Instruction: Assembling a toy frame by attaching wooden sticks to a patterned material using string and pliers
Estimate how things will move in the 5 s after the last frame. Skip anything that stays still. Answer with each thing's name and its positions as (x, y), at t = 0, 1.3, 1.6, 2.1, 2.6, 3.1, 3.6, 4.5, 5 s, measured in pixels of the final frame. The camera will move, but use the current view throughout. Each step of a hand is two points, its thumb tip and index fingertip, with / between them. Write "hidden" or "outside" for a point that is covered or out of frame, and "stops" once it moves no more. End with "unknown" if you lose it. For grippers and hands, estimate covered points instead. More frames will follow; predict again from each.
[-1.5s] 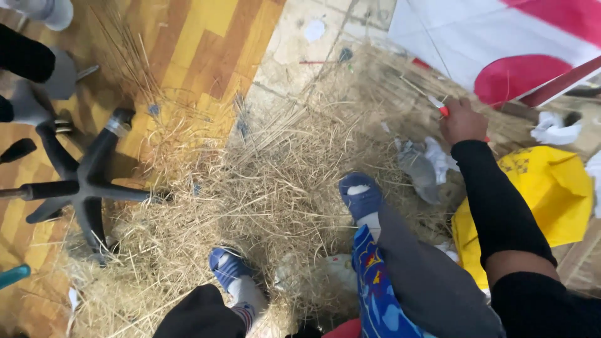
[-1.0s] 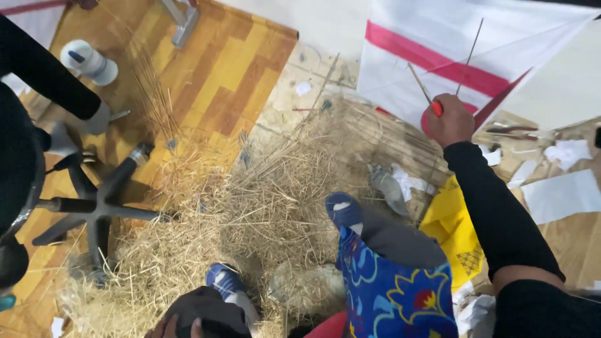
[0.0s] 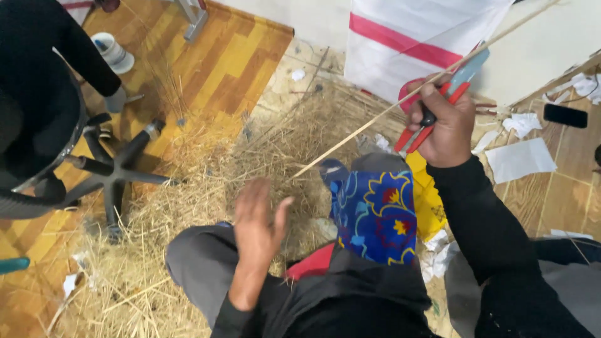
thin wooden stick: (423, 89) (374, 192) (372, 198) (381, 187) (395, 173) (402, 170) (365, 158) (356, 166) (384, 172)
red-handled knife: (451, 99) (391, 214) (390, 213) (392, 209) (401, 202) (427, 177) (461, 166) (557, 113) (441, 190)
blue floral patterned cloth: (376, 214) (376, 214) (376, 214) (376, 214) (376, 214) (376, 214) (413, 204) (413, 162) (386, 173)
left hand: (290, 198)/(270, 180) (349, 233)/(361, 238) (346, 238)/(351, 235) (338, 235)/(336, 227) (360, 229)/(364, 228) (354, 244)/(358, 241) (335, 241)/(339, 237) (334, 235)/(340, 233) (367, 200)/(372, 200)
right hand: (427, 83)/(434, 82) (369, 216)/(365, 211) (366, 213)/(368, 214) (370, 209)/(370, 210) (377, 200)/(378, 200) (402, 169)/(398, 168) (437, 172)/(451, 150) (531, 110)/(536, 112) (424, 187)/(435, 174)

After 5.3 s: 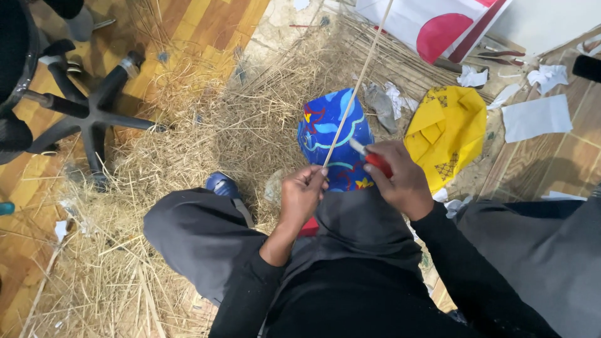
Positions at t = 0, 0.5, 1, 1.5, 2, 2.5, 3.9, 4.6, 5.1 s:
red-handled knife: (376, 161) (353, 174) (352, 174) (350, 176) (383, 141) (360, 157) (351, 167) (351, 166) (394, 69)
left hand: (323, 172)/(327, 172) (326, 181)/(329, 183) (324, 182)/(328, 183) (319, 188)/(323, 189) (315, 197)/(318, 197) (314, 202)/(316, 202) (315, 196)/(317, 196) (314, 199)/(316, 199) (310, 212)/(308, 207)
right hand: (366, 166)/(368, 147) (344, 180)/(332, 167) (338, 180)/(325, 169) (338, 182)/(331, 180) (366, 141)/(357, 137) (348, 163)/(337, 156) (345, 177)/(329, 170) (341, 173)/(330, 168) (388, 68)/(385, 65)

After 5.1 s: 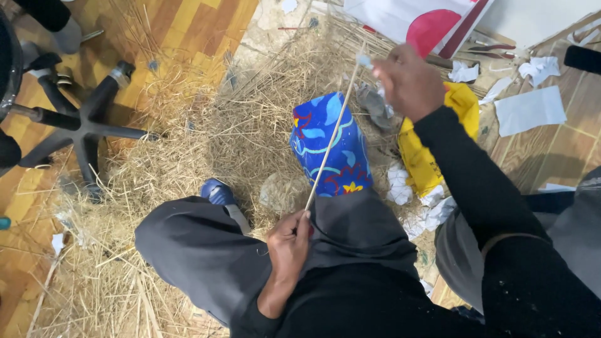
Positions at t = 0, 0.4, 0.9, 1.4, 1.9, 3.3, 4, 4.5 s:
thin wooden stick: (332, 141) (335, 138) (341, 126) (341, 124) (339, 125) (335, 133) (331, 138) (330, 143)
red-handled knife: (387, 69) (384, 110) (362, 172) (354, 174) (357, 160) (348, 173) (348, 167) (371, 121)
left hand: (307, 216)/(305, 211) (308, 212)/(311, 212) (313, 205)/(314, 202) (310, 202)/(317, 202) (309, 201)/(317, 201) (307, 208)/(315, 208) (305, 216)/(311, 217) (301, 225)/(306, 221)
right hand: (381, 69)/(378, 66) (379, 114)/(374, 105) (351, 177)/(342, 168) (344, 181)/(331, 174) (347, 163)/(336, 160) (340, 180)/(330, 176) (342, 175)/(328, 173) (353, 123)/(362, 120)

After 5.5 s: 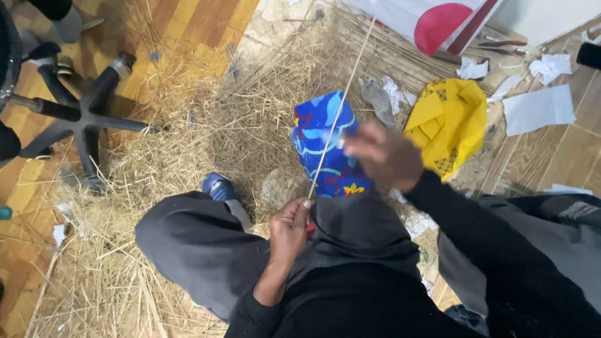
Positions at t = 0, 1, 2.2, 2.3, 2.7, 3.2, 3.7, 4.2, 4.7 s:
thin wooden stick: (334, 126) (332, 131) (332, 137) (332, 137) (330, 136) (329, 140) (333, 142) stops
red-handled knife: (361, 145) (366, 113) (355, 155) (359, 144) (344, 172) (354, 152) (384, 104) (352, 182) (361, 135)
left hand: (307, 204)/(315, 204) (306, 211)/(312, 216) (306, 221)/(306, 219) (307, 221)/(306, 219) (306, 218)/(306, 221) (304, 223)/(303, 223) (305, 223)/(307, 220) (308, 217)/(313, 219) (306, 217)/(310, 220)
right hand: (355, 148)/(346, 150) (358, 118)/(352, 113) (350, 166)/(339, 156) (350, 153)/(340, 144) (336, 180)/(329, 178) (353, 155)/(341, 152) (379, 106)/(373, 99) (343, 193)/(336, 181) (352, 144)/(346, 134)

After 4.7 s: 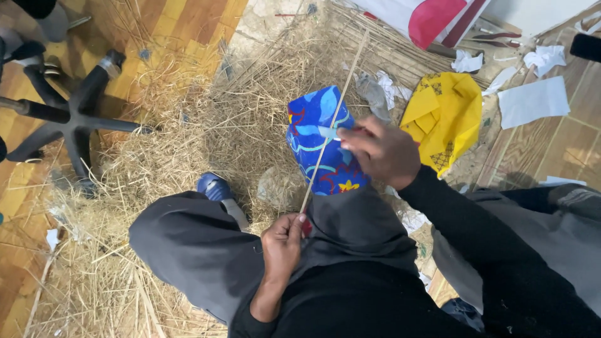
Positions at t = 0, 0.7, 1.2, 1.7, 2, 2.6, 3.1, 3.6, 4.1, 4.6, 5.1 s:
thin wooden stick: (329, 137) (327, 143) (323, 146) (329, 130) (328, 121) (327, 122) (328, 118) (322, 126) (327, 114) (316, 125) (315, 137)
red-handled knife: (357, 135) (368, 106) (412, 37) (360, 139) (350, 151) (358, 126) (346, 153) (338, 163) (351, 152) (336, 169) (351, 122)
left hand: (301, 218)/(306, 221) (301, 224)/(304, 222) (297, 228)/(300, 231) (300, 214)/(309, 216) (309, 190)/(315, 191) (309, 191)/(315, 192) (308, 189)/(314, 188) (304, 195)/(312, 195) (307, 179)/(316, 180) (300, 189)/(307, 190) (301, 200)/(308, 200)
right hand: (347, 144)/(341, 133) (358, 111)/(356, 101) (406, 42)/(405, 33) (349, 143)/(345, 132) (339, 158)/(329, 150) (350, 131)/(336, 123) (341, 159)/(334, 159) (335, 172)/(319, 170) (342, 159)/(338, 157) (336, 178)/(325, 175) (340, 131)/(331, 127)

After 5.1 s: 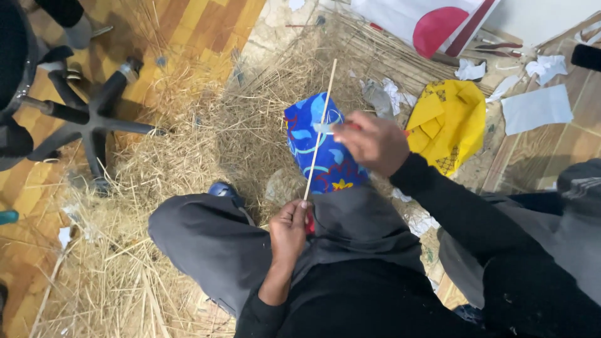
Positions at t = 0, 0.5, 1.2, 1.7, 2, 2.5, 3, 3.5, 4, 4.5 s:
thin wooden stick: (317, 144) (312, 152) (292, 166) (289, 134) (295, 122) (310, 122) (323, 141) (319, 146) (318, 148) (318, 157)
red-handled knife: (352, 128) (339, 148) (363, 89) (345, 185) (365, 185) (364, 193) (345, 168) (338, 166) (348, 144) (353, 132)
left hand: (305, 204)/(311, 205) (299, 214)/(305, 215) (284, 231)/(292, 230) (279, 200)/(287, 199) (285, 183)/(293, 184) (297, 178)/(305, 180) (310, 183)/(317, 186) (305, 191)/(311, 195) (303, 202)/(312, 206) (303, 217)/(312, 220)
right hand: (341, 136)/(333, 132) (339, 153)/(327, 150) (362, 87)/(356, 81) (335, 177)/(331, 171) (363, 183)/(354, 177) (358, 189)/(355, 183) (335, 180)/(326, 173) (328, 178)/(321, 173) (338, 155)/(330, 145) (341, 137)/(344, 141)

